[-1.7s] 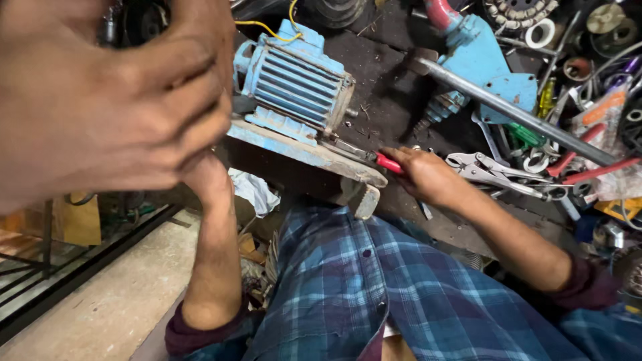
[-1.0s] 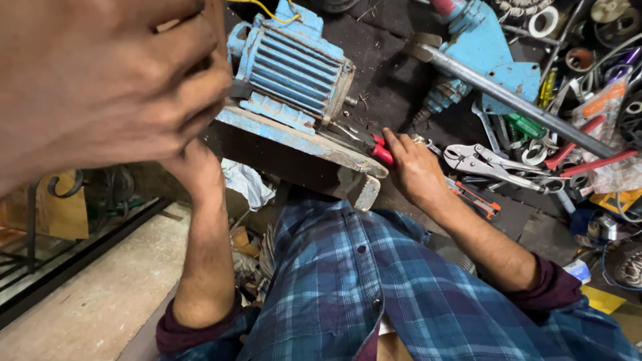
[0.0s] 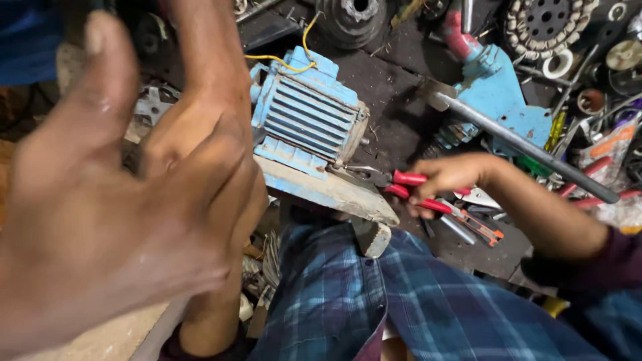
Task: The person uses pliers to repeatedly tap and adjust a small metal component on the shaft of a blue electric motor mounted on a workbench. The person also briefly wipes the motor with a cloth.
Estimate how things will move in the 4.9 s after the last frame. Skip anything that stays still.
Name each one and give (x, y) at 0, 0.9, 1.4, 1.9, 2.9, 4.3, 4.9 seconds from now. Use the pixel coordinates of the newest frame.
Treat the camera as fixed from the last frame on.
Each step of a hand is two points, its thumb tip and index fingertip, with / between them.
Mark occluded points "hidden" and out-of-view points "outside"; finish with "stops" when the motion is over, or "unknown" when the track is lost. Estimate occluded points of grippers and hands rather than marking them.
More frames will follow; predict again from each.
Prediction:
red-handled pliers: (401, 186) (437, 198) (423, 197) (383, 180) (382, 187) (387, 189) (405, 183)
left hand: (191, 80)/(202, 157) (113, 136)/(124, 115) (236, 134)/(235, 122) (264, 127)/(254, 116) (261, 129)/(248, 122) (257, 131)/(242, 132) (251, 137)/(247, 134)
right hand: (414, 201)/(412, 206) (434, 220)/(439, 194) (425, 213)/(426, 181) (395, 194)/(398, 163) (401, 199)/(391, 166) (402, 207)/(394, 200) (415, 202)/(408, 186)

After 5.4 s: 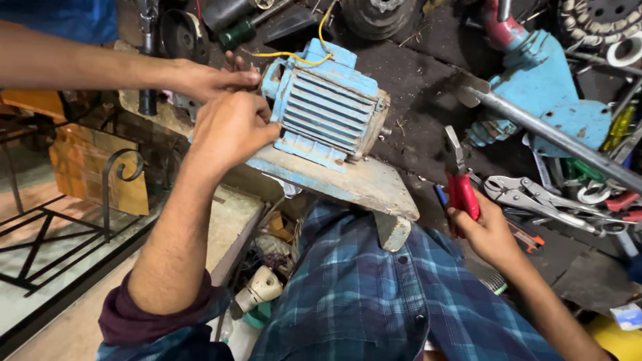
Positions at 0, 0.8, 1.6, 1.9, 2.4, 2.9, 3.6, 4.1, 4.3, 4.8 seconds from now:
red-handled pliers: (460, 183) (412, 183) (409, 187) (412, 187) (412, 186) (404, 184) (406, 192) (414, 186) (415, 188) (430, 174)
left hand: (277, 128)/(263, 122) (281, 125)/(264, 122) (270, 128)/(255, 129) (259, 132)/(263, 130) (334, 191)/(300, 151) (359, 214)/(303, 142) (358, 215)/(306, 148) (359, 215)/(311, 145) (359, 212)/(313, 143) (355, 206)/(314, 146)
right hand: (452, 212)/(449, 198) (434, 204)/(433, 171) (419, 194)/(426, 215) (425, 192)/(419, 204) (424, 210)/(425, 185) (426, 209)/(422, 168) (419, 210)/(421, 188) (425, 189)/(428, 210) (423, 198)/(422, 212) (433, 191)/(432, 184)

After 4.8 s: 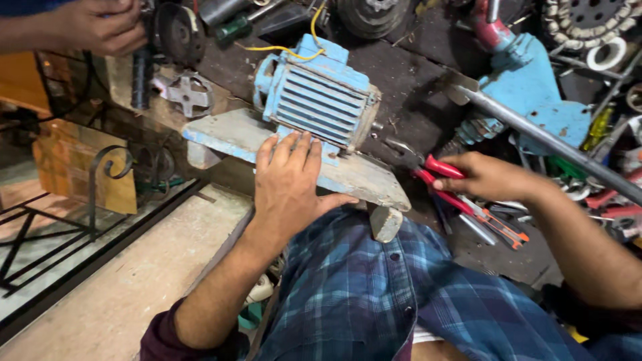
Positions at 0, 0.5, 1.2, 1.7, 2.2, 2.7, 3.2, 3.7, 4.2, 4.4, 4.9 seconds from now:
red-handled pliers: (429, 170) (400, 169) (399, 176) (407, 178) (409, 180) (441, 180) (412, 169) (399, 170) (399, 175) stops
left hand: (356, 201)/(314, 140) (353, 201)/(311, 141) (353, 202)/(314, 142) (354, 203)/(312, 143) (353, 199)/(318, 141) (415, 246)/(402, 201) (386, 230)/(401, 211) (390, 225)/(403, 209) stops
right hand: (433, 187)/(431, 181) (421, 185)/(412, 156) (419, 193)/(409, 164) (417, 201)/(418, 185) (417, 190)/(414, 197) (437, 202)/(438, 182) (436, 193)/(439, 161) (425, 194)/(431, 161) (413, 197)/(426, 175) (414, 199)/(418, 190) (418, 195)/(411, 201)

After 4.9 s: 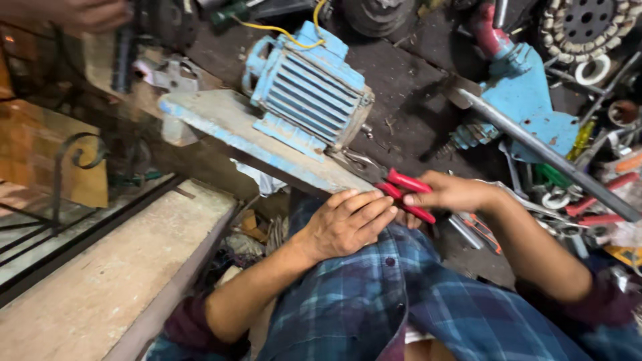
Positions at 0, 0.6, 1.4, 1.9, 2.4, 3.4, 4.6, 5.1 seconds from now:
red-handled pliers: (391, 183) (390, 174) (390, 184) (397, 182) (384, 173) (389, 176) (392, 175) (393, 165)
blue electric motor on wooden base: (309, 104) (303, 115) (302, 109) (306, 114) (298, 113) (306, 102) (300, 111) (303, 113)
right hand: (408, 201)/(401, 207) (415, 201)/(413, 158) (399, 202)/(399, 196) (409, 201)/(400, 198) (400, 195)/(401, 157) (402, 193)/(394, 203) (402, 178)/(401, 197) (404, 191)/(401, 171)

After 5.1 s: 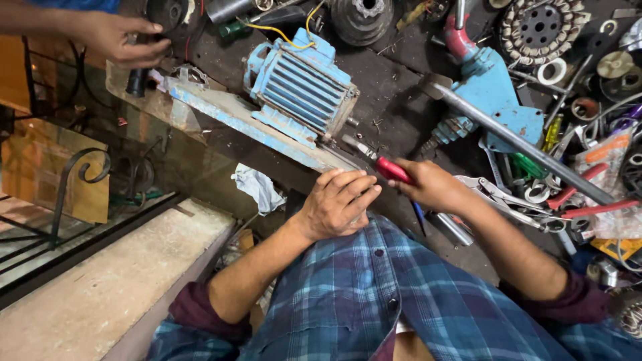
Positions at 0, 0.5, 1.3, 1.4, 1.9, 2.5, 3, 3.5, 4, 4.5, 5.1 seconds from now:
red-handled pliers: (381, 162) (373, 165) (368, 166) (369, 164) (432, 174) (442, 184) (442, 179) (431, 195) (465, 205) (409, 289) (426, 292)
blue electric motor on wooden base: (299, 100) (302, 99) (301, 96) (301, 96) (315, 91) stops
left hand: (365, 207)/(378, 186) (367, 205)/(379, 185) (367, 204)/(379, 185) (369, 203)/(382, 184) (300, 215)/(292, 216) (337, 189)/(332, 175) (315, 188)/(300, 187) (268, 213)/(268, 206) (294, 208)/(291, 197) (296, 220)/(297, 203) (299, 184)/(274, 175)
right hand: (392, 186)/(389, 169) (394, 184)/(386, 150) (385, 188)/(378, 157) (383, 188)/(378, 161) (429, 198)/(435, 177) (442, 213)/(443, 189) (442, 215)/(445, 180) (436, 228)/(444, 196) (446, 229)/(451, 209) (408, 314)/(407, 315) (425, 287)/(421, 285)

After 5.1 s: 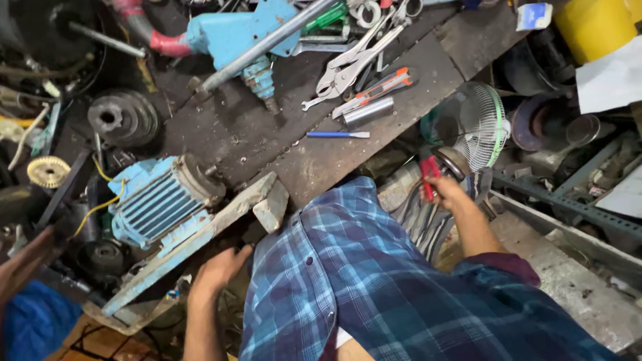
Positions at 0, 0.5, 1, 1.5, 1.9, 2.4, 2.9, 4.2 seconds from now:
red-handled pliers: (428, 172) (530, 54) (298, 154) (276, 165) stops
blue electric motor on wooden base: (169, 211) (169, 211) (169, 211) (169, 211) (186, 206) stops
left hand: (249, 248)/(236, 261) (282, 264)/(273, 248) (242, 254)/(227, 252) (146, 262)/(118, 270) (133, 263)/(115, 266) (133, 259)/(119, 260) (134, 258)/(121, 255) (135, 265)/(103, 269)
right hand: (422, 172)/(420, 173) (498, 83)/(507, 73) (322, 158)/(310, 146) (316, 153)/(279, 134) (315, 150)/(277, 135) (312, 152)/(280, 137) (302, 164)/(291, 142) (309, 161)/(267, 146)

